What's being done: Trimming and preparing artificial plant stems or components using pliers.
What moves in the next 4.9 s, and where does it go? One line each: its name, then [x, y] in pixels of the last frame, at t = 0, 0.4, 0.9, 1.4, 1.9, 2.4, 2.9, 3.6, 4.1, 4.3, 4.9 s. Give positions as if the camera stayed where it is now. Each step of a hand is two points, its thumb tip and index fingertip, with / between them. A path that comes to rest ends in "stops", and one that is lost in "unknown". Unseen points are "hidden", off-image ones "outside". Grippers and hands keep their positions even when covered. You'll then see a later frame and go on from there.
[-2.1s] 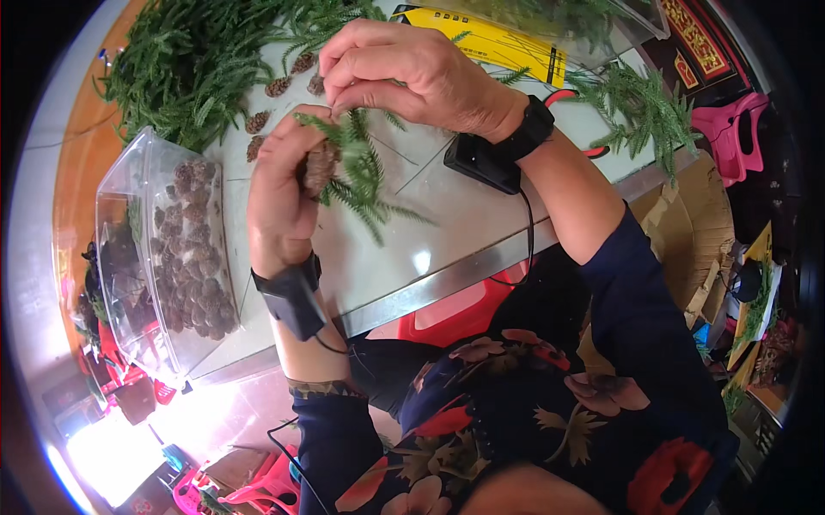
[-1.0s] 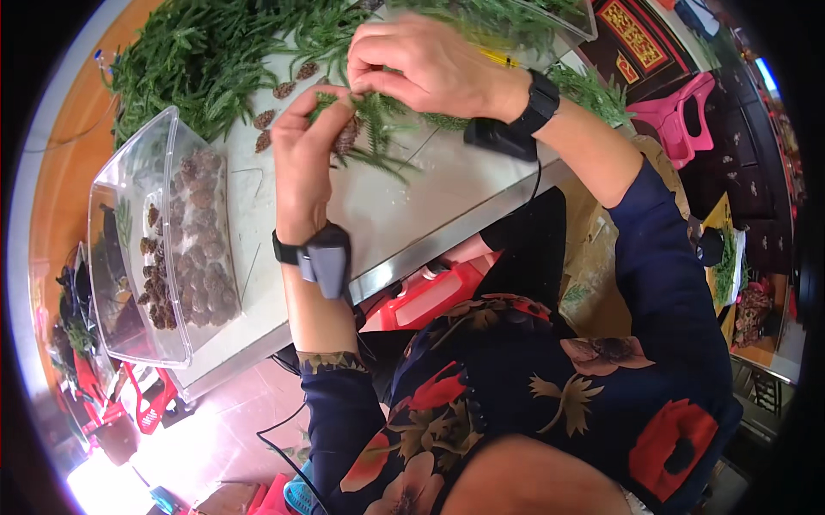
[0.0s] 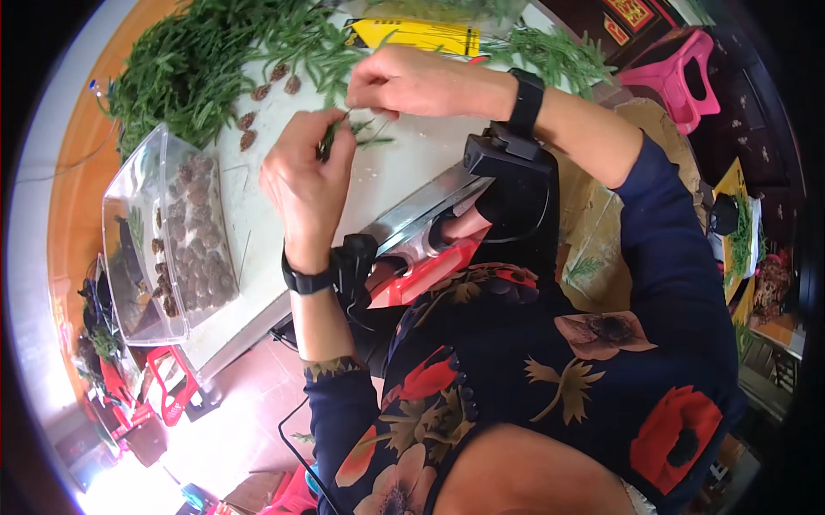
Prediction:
green sprig with a wired-on pine cone: [343, 135] [361, 167] [369, 186] [383, 188] [359, 187] [378, 164] [356, 181] [355, 198] [351, 180] [353, 173] [356, 172]
red and black pliers: [476, 69] [476, 69] [467, 93] [450, 90] [403, 143] [424, 153] [434, 114] [388, 137] [387, 140] [389, 134] [390, 150]
left hand: [337, 130]/[338, 117] [351, 161]/[349, 154] [342, 172]/[347, 163] [352, 171]/[361, 158] [324, 171]/[335, 158] [339, 138]/[359, 127] [309, 160]/[324, 144] [310, 175]/[318, 148] [318, 165]/[320, 145] [323, 162]/[325, 147] [329, 157]/[329, 149]
right hand: [351, 112]/[358, 111] [402, 109]/[406, 103] [465, 76]/[455, 63] [462, 84]/[457, 61] [409, 118]/[435, 144] [428, 164]/[418, 179] [454, 139]/[427, 117] [430, 147]/[389, 122] [425, 155]/[422, 132] [413, 150]/[409, 129] [426, 165]/[392, 143]

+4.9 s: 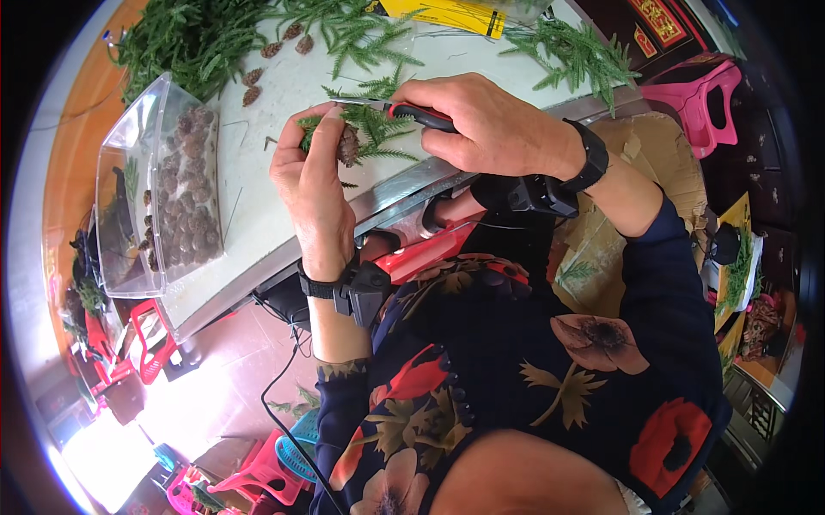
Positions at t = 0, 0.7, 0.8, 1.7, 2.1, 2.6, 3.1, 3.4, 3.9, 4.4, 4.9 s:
green sprig with a wired-on pine cone: [358, 133] [363, 126] [363, 127] [370, 130] [373, 128] [364, 134] [373, 134] [374, 135] [369, 140] [354, 154] [360, 147]
red and black pliers: [397, 111] [396, 106] [399, 107] [409, 105] [393, 98] [402, 98] [411, 107] [411, 112] [404, 119] [391, 135] [393, 134]
left hand: [333, 114]/[334, 106] [337, 113]/[336, 98] [337, 115]/[339, 100] [339, 116]/[347, 103] [343, 115]/[351, 110] [344, 121]/[349, 110] [345, 121]/[354, 114] [347, 121]/[359, 118] [339, 127]/[349, 123] [332, 140]/[337, 133] [341, 141]/[339, 134]
right hand: [433, 135]/[401, 108] [421, 130]/[406, 111] [422, 133]/[408, 116] [421, 135]/[409, 125] [422, 113]/[404, 79] [443, 126]/[408, 98] [448, 140]/[414, 119] [455, 146]/[416, 125] [450, 138]/[418, 121] [434, 151]/[407, 132] [434, 153]/[414, 125]

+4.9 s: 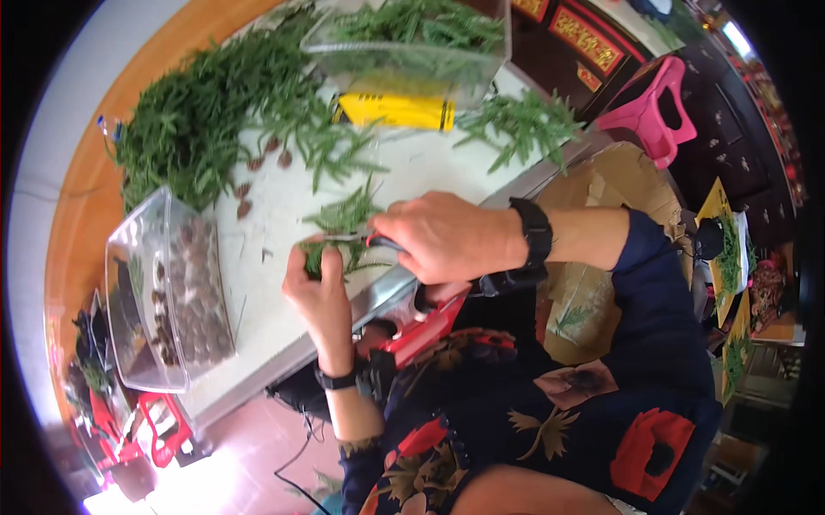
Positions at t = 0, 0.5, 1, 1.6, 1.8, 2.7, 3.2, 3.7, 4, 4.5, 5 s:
green sprig with a wired-on pine cone: [346, 254] [330, 147] hidden hidden hidden hidden hidden hidden hidden hidden hidden
red and black pliers: [371, 239] [409, 123] [485, 1] [440, 159] [454, 176] stops
loose green fir sprig: [335, 149] [335, 149] [335, 149] [335, 149] [335, 149] [335, 149] [335, 149] [335, 149] [335, 149] [330, 125] [319, 95]
left hand: [329, 250]/[326, 243] [320, 239]/[293, 224] [324, 255]/[303, 245] [329, 255]/[318, 249] stops
right hand: [408, 251]/[388, 229] [433, 158]/[408, 136] [481, 19]/[482, 1] [448, 165]/[455, 141] [445, 165]/[451, 143] [451, 165]/[449, 143] [453, 166]/[449, 142] [450, 167]/[449, 141] [394, 145]/[398, 118] [357, 92]/[362, 90] [354, 70]/[359, 79]

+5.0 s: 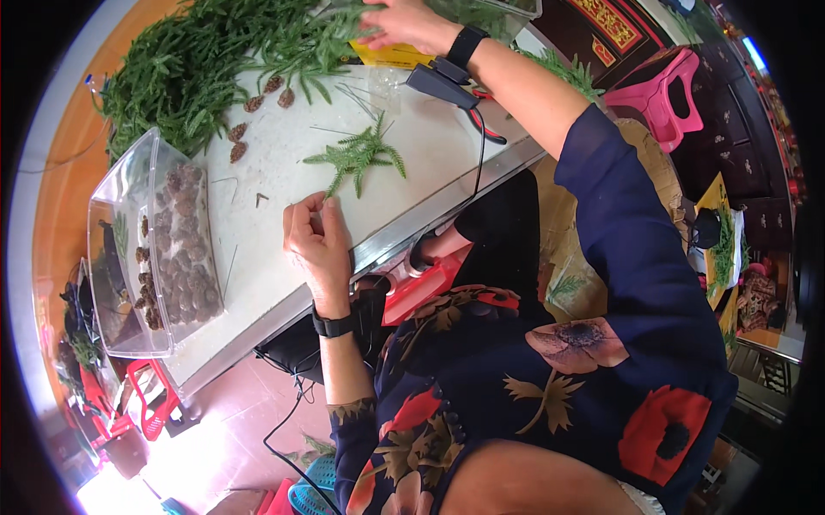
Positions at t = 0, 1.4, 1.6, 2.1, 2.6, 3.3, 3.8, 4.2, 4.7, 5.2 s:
thin green wire: hidden hidden hidden hidden [399, 42] [332, 40] [325, 41] [309, 62] [303, 78] [297, 95]
loose green fir sprig: [330, 33] [334, 54] [334, 54] [334, 54] [334, 54] hidden hidden hidden hidden hidden
left hand: [331, 202]/[324, 199] [327, 202]/[322, 200] [327, 202]/[321, 200] [326, 202]/[321, 200] [328, 202]/[321, 196] [280, 166]/[264, 158] [281, 103]/[266, 96] [266, 107]/[265, 93] [265, 117]/[269, 95] [264, 114]/[262, 90]
right hand: [370, 11]/[374, 21] [423, 70]/[421, 73] [419, 78]/[418, 74] [416, 81]/[416, 81] [402, 56]/[405, 62] [332, 36]/[320, 40] [330, 46]/[312, 39] [317, 64]/[308, 61] [322, 71]/[310, 73] [315, 98]/[306, 93]

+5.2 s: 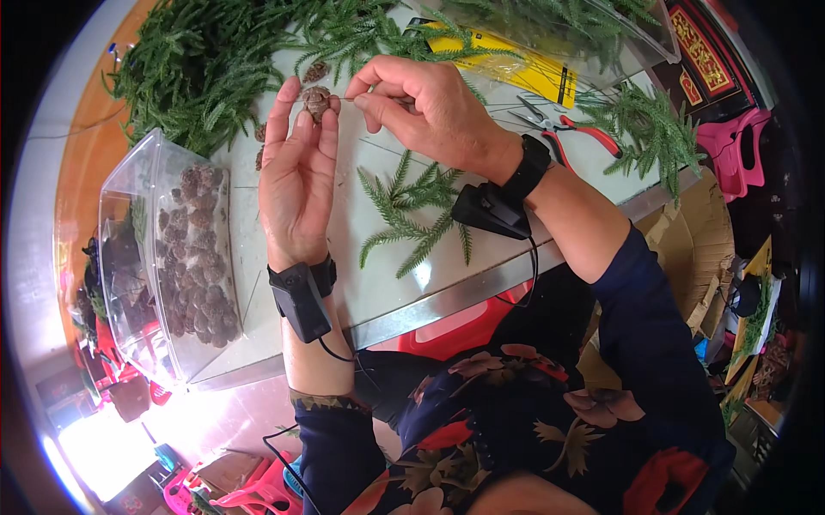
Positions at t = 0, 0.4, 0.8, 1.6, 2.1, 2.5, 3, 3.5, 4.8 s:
small brown pine cone: [317, 102] [334, 101] [329, 107] [328, 118] [342, 125] [324, 120] [324, 123] [332, 126] [325, 133]
thin green wire: [344, 99] [349, 100] [344, 108] [343, 103] [353, 99] [343, 85] [303, 101] [317, 99] [330, 106]
left hand: [298, 121]/[298, 85] [304, 112]/[314, 85] [291, 115]/[302, 97] [287, 123]/[308, 102] [303, 120]/[325, 105] [291, 121]/[307, 109] [299, 117]/[296, 96] [316, 116]/[306, 95] [314, 122]/[339, 121]
right hand: [368, 106]/[357, 98] [369, 104]/[361, 93] [356, 114]/[358, 99] [358, 99]/[352, 90] [364, 90]/[361, 80] [361, 56]/[353, 59] [319, 101]/[313, 104] [325, 102]/[321, 102] [343, 109]/[328, 101]

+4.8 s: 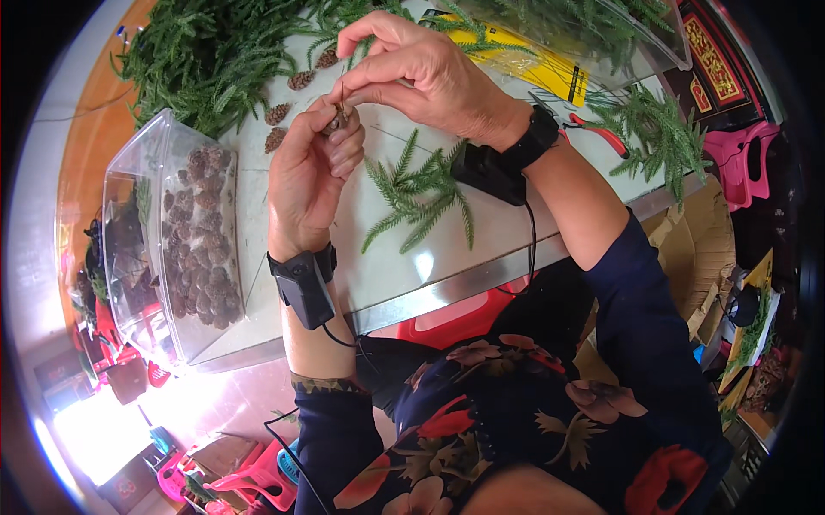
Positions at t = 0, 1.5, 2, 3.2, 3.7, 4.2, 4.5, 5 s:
star-shaped green sprig: [419, 193] [419, 193] [419, 193] [419, 193] [419, 193] [419, 193] [328, 110] [301, 82]
small brown pine cone: [338, 118] [337, 105] [343, 106] [322, 104] [328, 103] [361, 46] [388, 8] [363, 81]
thin green wire: [343, 93] [355, 78] [344, 92] [342, 80] [340, 82] hidden hidden hidden
left hand: [326, 107]/[351, 108] [347, 100]/[337, 95] [321, 103]/[341, 111] [334, 96]/[335, 97] [346, 95]/[339, 91] [431, 215]/[421, 174] [310, 103]/[339, 101] [259, 109]/[285, 94]
right hand: [356, 96]/[341, 87] [360, 89]/[361, 82] [368, 79]/[352, 74] [352, 81]/[350, 76] [347, 81]/[354, 91] outside/[409, 4] outside [374, 47]/[355, 52]

